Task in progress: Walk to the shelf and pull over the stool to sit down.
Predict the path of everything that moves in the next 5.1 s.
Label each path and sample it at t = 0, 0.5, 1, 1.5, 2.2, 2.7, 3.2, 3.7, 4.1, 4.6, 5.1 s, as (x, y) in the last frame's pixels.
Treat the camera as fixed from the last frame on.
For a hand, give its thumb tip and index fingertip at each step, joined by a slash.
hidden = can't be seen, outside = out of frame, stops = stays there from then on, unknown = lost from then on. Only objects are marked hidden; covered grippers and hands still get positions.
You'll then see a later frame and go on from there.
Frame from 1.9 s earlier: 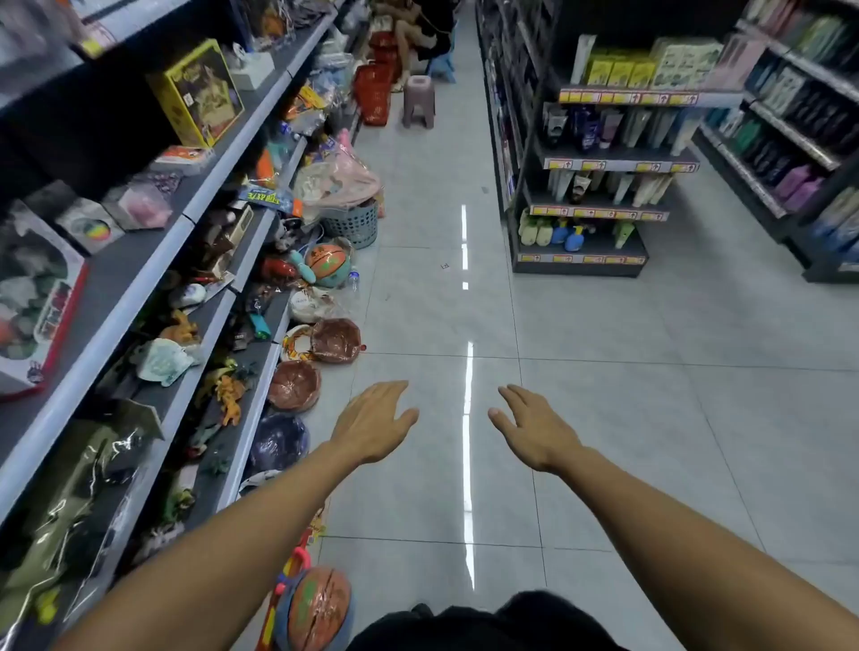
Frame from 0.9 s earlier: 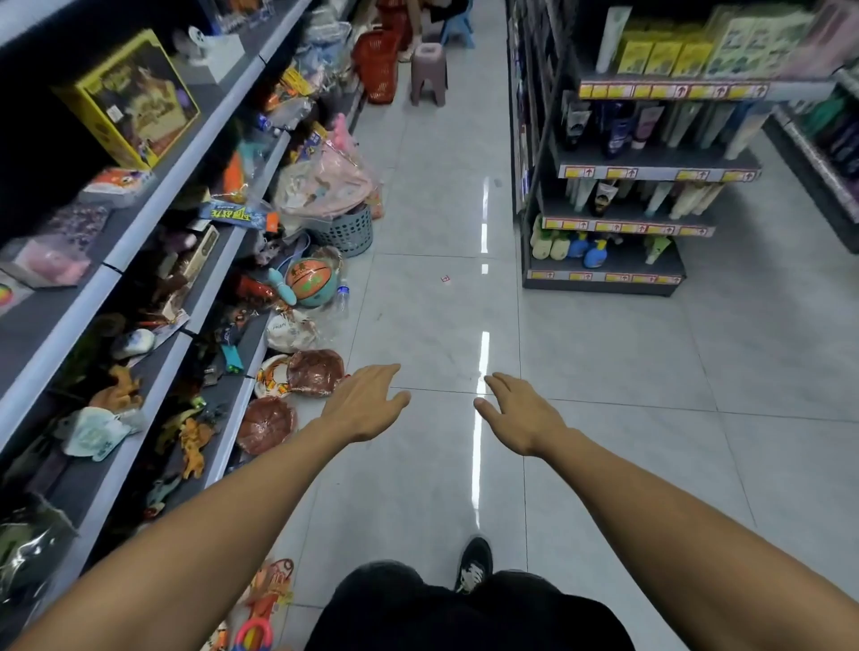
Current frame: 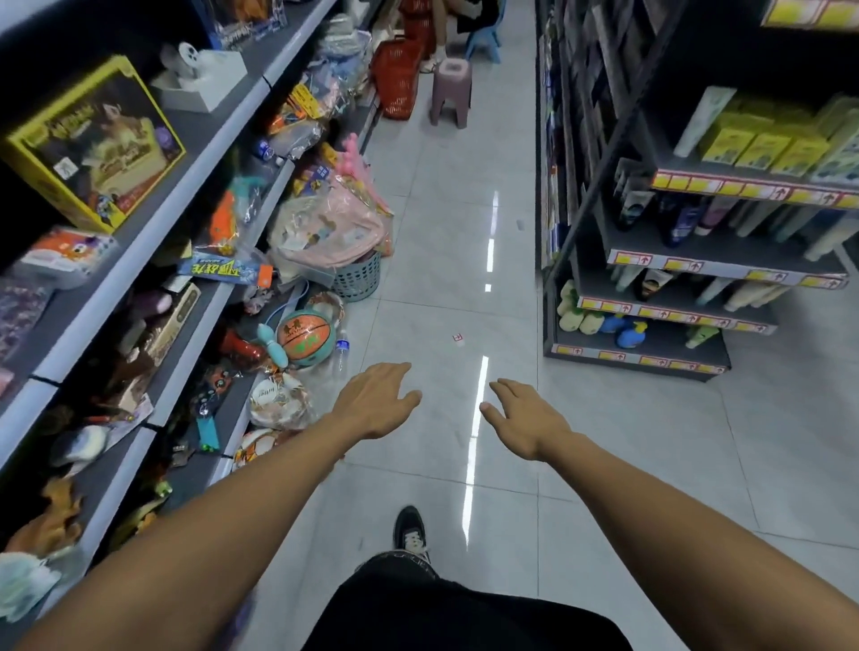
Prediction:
left hand: (416, 390)/(404, 362) (415, 283)/(409, 264) (460, 201)/(450, 193) (465, 152)/(453, 147) (436, 92)/(430, 90) (446, 67)/(441, 69) (475, 38)/(468, 40) (483, 21)/(477, 23) (476, 6)/(471, 9) outside outside
right hand: (486, 401)/(496, 379) (475, 292)/(487, 283) (507, 210)/(513, 209) (510, 162)/(514, 164) (476, 91)/(484, 97) (483, 67)/(491, 73) (510, 37)/(516, 45) (516, 22)/(520, 30) (506, 10)/(512, 17) outside/(503, 1) outside

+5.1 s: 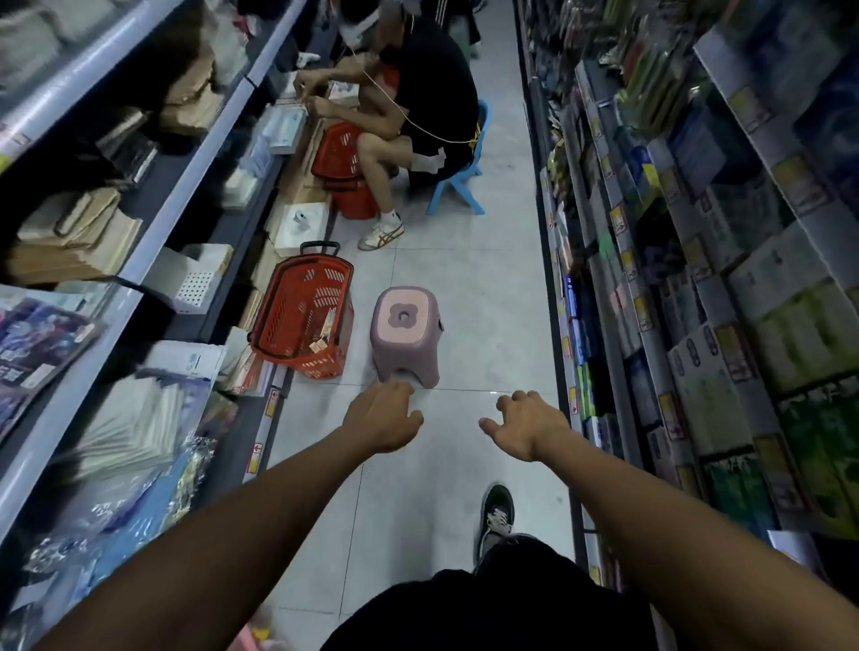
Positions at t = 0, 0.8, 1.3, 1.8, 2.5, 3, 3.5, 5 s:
left hand: (417, 411)/(408, 391) (435, 296)/(426, 292) (389, 232)/(383, 230) (354, 203)/(348, 204) (313, 179)/(307, 187) (256, 213)/(250, 224) (203, 246)/(195, 259) unknown
right hand: (485, 417)/(503, 406) (507, 298)/(520, 296) (447, 228)/(462, 229) (407, 192)/(421, 196) (363, 168)/(369, 171) (299, 187)/(301, 190) (243, 217)/(253, 216) (288, 272)/(290, 274)

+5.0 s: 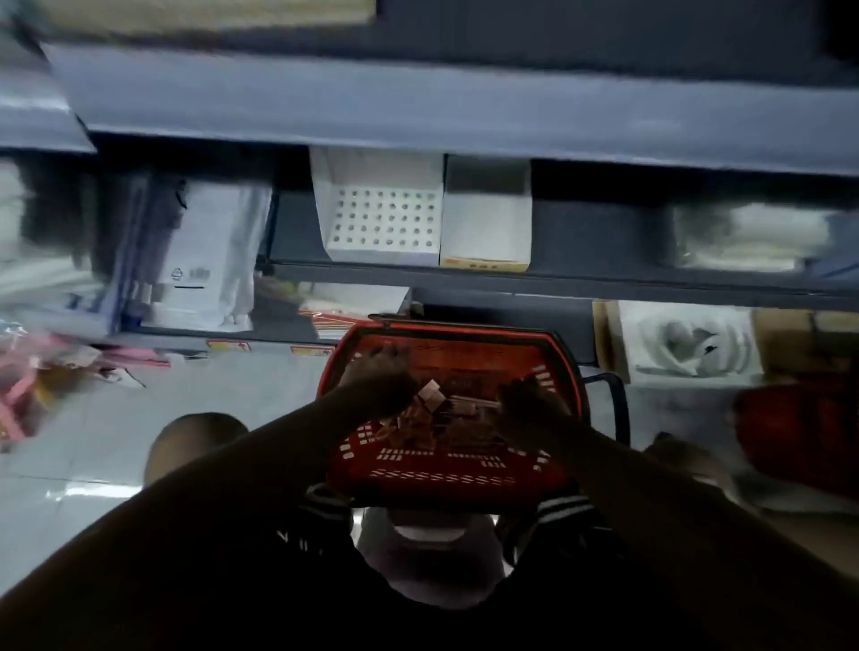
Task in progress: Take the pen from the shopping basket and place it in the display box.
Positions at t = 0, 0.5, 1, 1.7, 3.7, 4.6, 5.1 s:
right hand: (483, 408)/(490, 404) (469, 413)/(485, 402) (475, 437)/(493, 414) (486, 440)/(505, 425) (470, 427)/(479, 415) (472, 437)/(469, 423) unknown

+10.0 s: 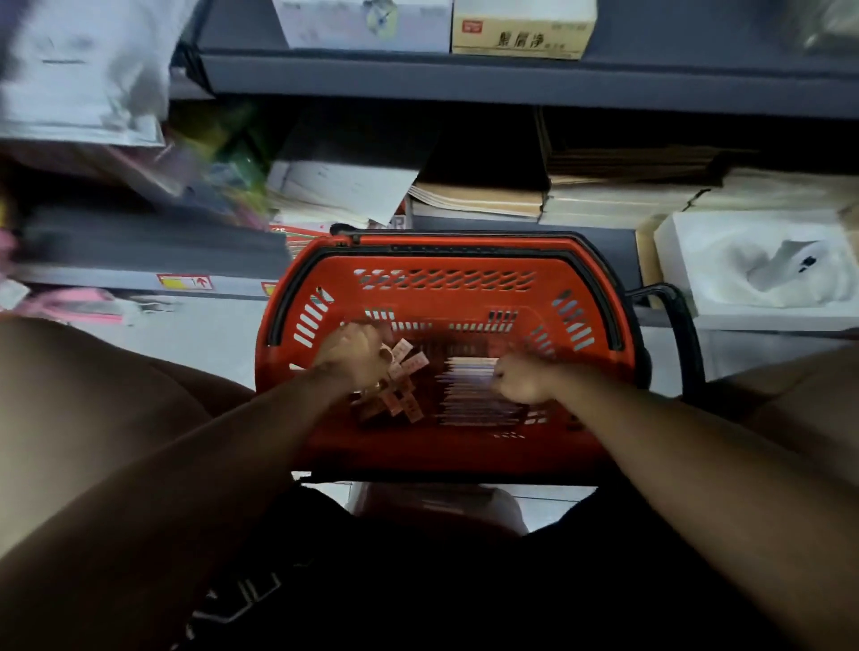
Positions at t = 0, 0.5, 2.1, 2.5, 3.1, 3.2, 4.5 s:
bunch of pastel pens: hidden hidden (502, 352) (500, 350) (498, 347) (501, 348) (455, 270)
left hand: (388, 354)/(390, 344) (370, 293)/(372, 301) unknown
right hand: (492, 384)/(511, 398) (530, 317)/(547, 330) (509, 321)/(506, 329) (511, 319)/(506, 326) (514, 322)/(511, 334) (519, 313)/(516, 326) (515, 212)/(516, 253)

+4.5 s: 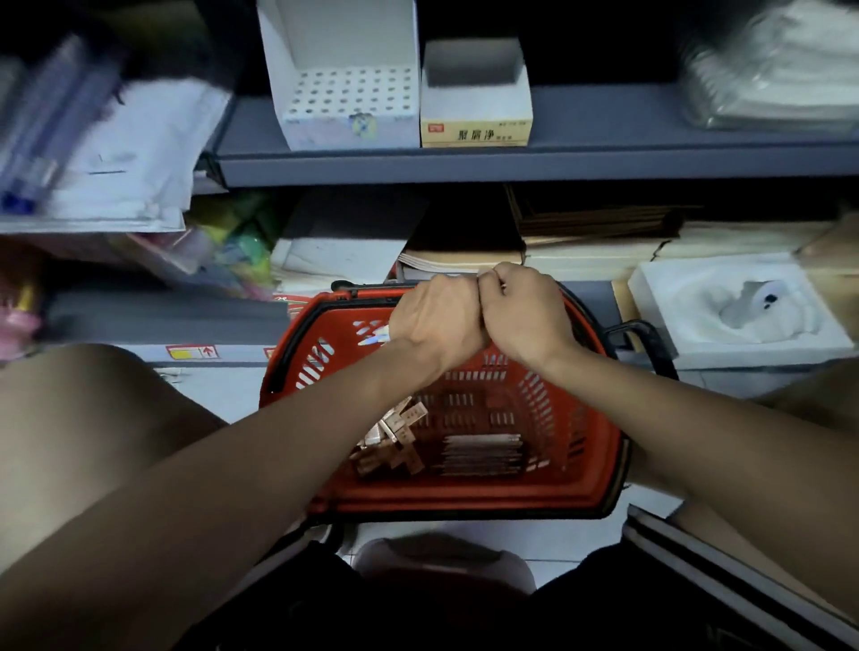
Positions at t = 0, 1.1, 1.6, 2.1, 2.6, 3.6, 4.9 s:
bunch of pastel pens: (436, 319) (402, 201) (340, 138) (286, 91) (243, 86) (247, 93) (191, 60)
pale yellow pen: hidden hidden hidden hidden hidden (280, 119) (287, 13)
left hand: (476, 306)/(473, 297) (414, 233)/(397, 238) (382, 184)/(359, 203) (347, 103)/(366, 147) (304, 98)/(336, 110) (305, 109)/(333, 96) (266, 81)/(264, 111)
right hand: (488, 268)/(492, 303) (436, 145)/(440, 203) (381, 71)/(383, 116) (329, 117)/(343, 89) (321, 150)/(339, 122) (320, 166)/(320, 170) (291, 81)/(292, 72)

